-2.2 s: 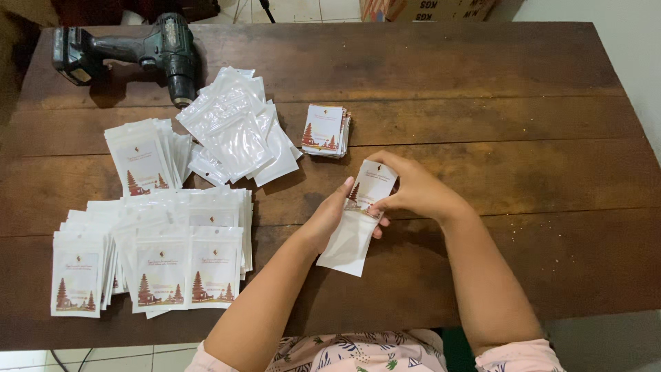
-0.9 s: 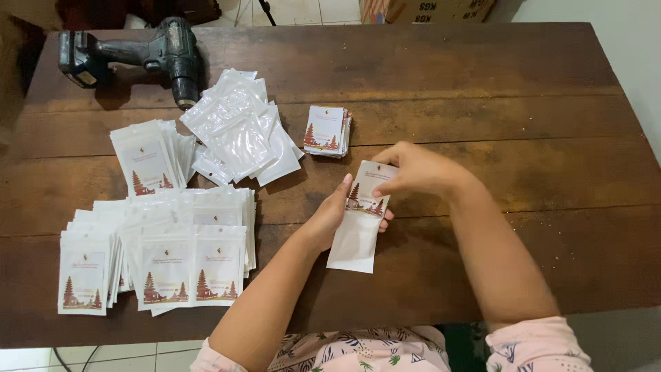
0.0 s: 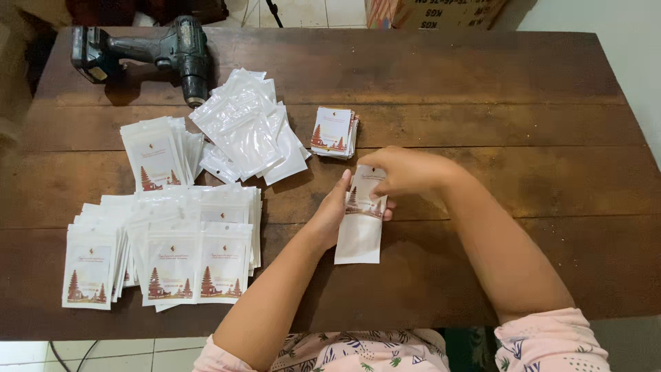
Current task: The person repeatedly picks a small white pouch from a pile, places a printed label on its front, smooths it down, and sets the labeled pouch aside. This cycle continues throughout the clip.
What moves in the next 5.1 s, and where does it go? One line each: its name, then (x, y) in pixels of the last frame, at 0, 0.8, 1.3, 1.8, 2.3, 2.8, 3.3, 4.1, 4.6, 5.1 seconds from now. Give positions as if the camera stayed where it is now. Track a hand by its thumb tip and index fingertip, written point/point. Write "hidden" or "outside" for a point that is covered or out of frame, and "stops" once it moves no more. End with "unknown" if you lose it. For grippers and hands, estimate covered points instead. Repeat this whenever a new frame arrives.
printed temple label card: (368, 191) (365, 189) (362, 201) (361, 212) (361, 218) (361, 223) (359, 235) (360, 231) (363, 227) (364, 226)
left hand: (356, 170)/(382, 182) (349, 166)/(392, 190) (349, 167)/(387, 185) (346, 168)/(376, 175) (349, 167)/(381, 174) (349, 167)/(381, 173) (344, 171)/(368, 177) (340, 168)/(372, 169) (349, 169)/(376, 167) (349, 178)/(362, 165)
right hand: (369, 204)/(365, 189) (398, 151)/(356, 149) (393, 151)/(355, 164) (394, 156)/(363, 176) (388, 161)/(363, 187) (378, 171)/(354, 176) (369, 176)/(346, 169) (354, 199)/(386, 177) (361, 188)/(376, 175) (363, 187)/(381, 181)

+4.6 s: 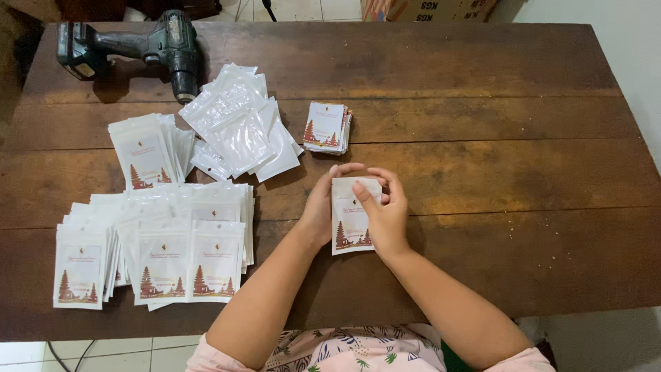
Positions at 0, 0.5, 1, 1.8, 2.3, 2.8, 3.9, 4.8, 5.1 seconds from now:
white zip pouch with clear front: (354, 216) (355, 215) (356, 214) (360, 205) (367, 201) (357, 199) (140, 155) stops
printed temple label card: (354, 223) (355, 222) (356, 221) (360, 212) (366, 209) (356, 208) (142, 163) stops
left hand: (340, 165)/(367, 162) (340, 174)/(353, 161) (330, 164)/(359, 173) (335, 174)/(348, 193) (351, 168)/(350, 175) (339, 174)/(335, 174) (107, 136)/(108, 139) (156, 151)/(136, 125) (214, 143)/(212, 118)
right hand: (352, 184)/(368, 171) (353, 183)/(372, 177) (359, 181)/(359, 189) (382, 168)/(364, 170) (390, 162)/(379, 175) (407, 165)/(379, 171) (370, 186)/(349, 200) (361, 189)/(343, 202) (293, 161)/(289, 157)

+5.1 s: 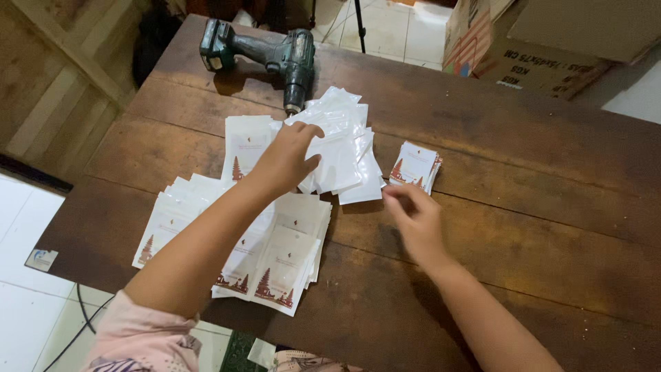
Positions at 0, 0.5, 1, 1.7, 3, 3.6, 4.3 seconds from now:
white zip pouch with clear front: (336, 158) (334, 162) (345, 167) (417, 241) (424, 246) (433, 263) (429, 257)
left hand: (314, 158)/(321, 136) (311, 150)/(312, 130) (328, 137)/(329, 128) (416, 197)/(412, 190) (414, 200)/(453, 205) (432, 218)/(455, 217) (429, 206)/(457, 217)
right hand: (387, 197)/(384, 192) (340, 178)/(350, 149) (363, 158)/(361, 158) (435, 240)/(442, 234) (459, 226)/(472, 226) (448, 235)/(458, 234) (451, 234)/(457, 241)

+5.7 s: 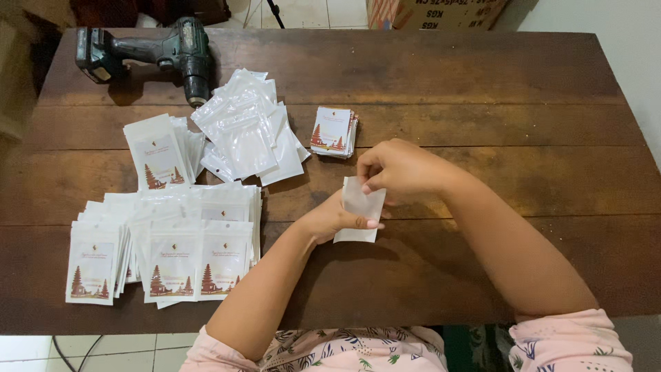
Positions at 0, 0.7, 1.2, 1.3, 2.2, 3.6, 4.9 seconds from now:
white zip pouch with clear front: (360, 210) (358, 212) (354, 219) (353, 219) (353, 214) (352, 218) (350, 233)
printed temple label card: (332, 129) (332, 129) (332, 129) (332, 129) (331, 127) (380, 147) (382, 183)
left hand: (379, 225)/(385, 189) (365, 199)/(382, 188) (349, 162)/(375, 180) (347, 166)/(373, 182) (339, 165)/(371, 171) (340, 166)/(369, 177) (359, 176)/(385, 198)
right hand: (365, 193)/(369, 190) (365, 189)/(366, 190) (355, 201)/(355, 202) (353, 196)/(352, 199) (336, 132)/(339, 109) (390, 147)/(393, 131) (376, 192)/(369, 173)

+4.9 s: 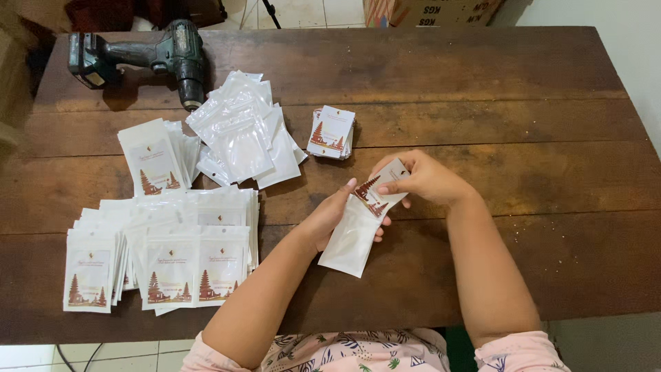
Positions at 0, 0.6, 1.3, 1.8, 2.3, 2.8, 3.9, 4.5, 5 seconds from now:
white zip pouch with clear front: (351, 238) (351, 239) (351, 240) (349, 238) (350, 237) (356, 225) stops
printed temple label card: (382, 187) (388, 193) (376, 194) (366, 192) (362, 200) (353, 188) (353, 212) (352, 215) (354, 226)
left hand: (359, 180)/(386, 202) (363, 183)/(386, 197) (364, 183)/(385, 196) (355, 172)/(383, 184) (352, 173)/(376, 185) (331, 159)/(375, 173) (324, 164)/(365, 169) (324, 164)/(363, 167) (326, 166)/(358, 166)
right hand: (376, 196)/(369, 177) (379, 199)/(374, 185) (373, 221)/(363, 167) (364, 214)/(353, 159) (368, 196)/(346, 162) (366, 173)/(368, 152) (364, 176)/(355, 179) (359, 183)/(351, 185) (354, 190)/(348, 201)

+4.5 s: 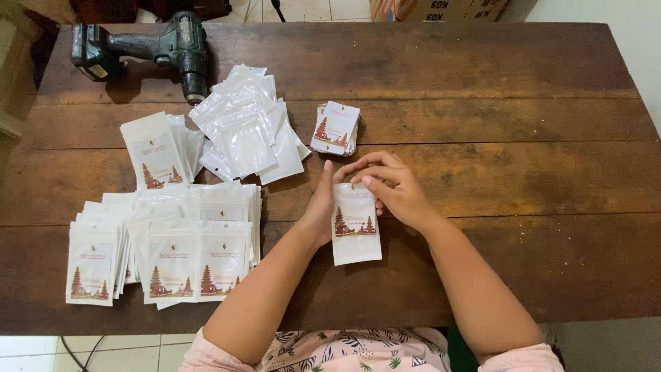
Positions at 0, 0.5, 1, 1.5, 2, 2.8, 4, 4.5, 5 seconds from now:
white zip pouch with clear front: (355, 224) (355, 223) (356, 224) (357, 216) (361, 218) (362, 212) (371, 203) (364, 199) (161, 139)
printed temple label card: (355, 212) (356, 223) (356, 232) (358, 226) (361, 225) (362, 219) (370, 211) (364, 208) (168, 150)
left hand: (327, 160)/(367, 163) (329, 162)/(362, 163) (330, 163)/(363, 162) (324, 158)/(362, 157) (326, 162)/(358, 156) (367, 180)/(356, 189) (359, 181)/(360, 177) (350, 180)/(350, 170) (129, 126)/(126, 115)
right hand: (362, 179)/(354, 181) (357, 186)/(351, 198) (357, 187)/(355, 202) (391, 164)/(398, 149) (348, 191)/(354, 183) (374, 177)/(362, 183) (393, 165)/(379, 170) (407, 164)/(382, 168) (383, 183)/(365, 188)

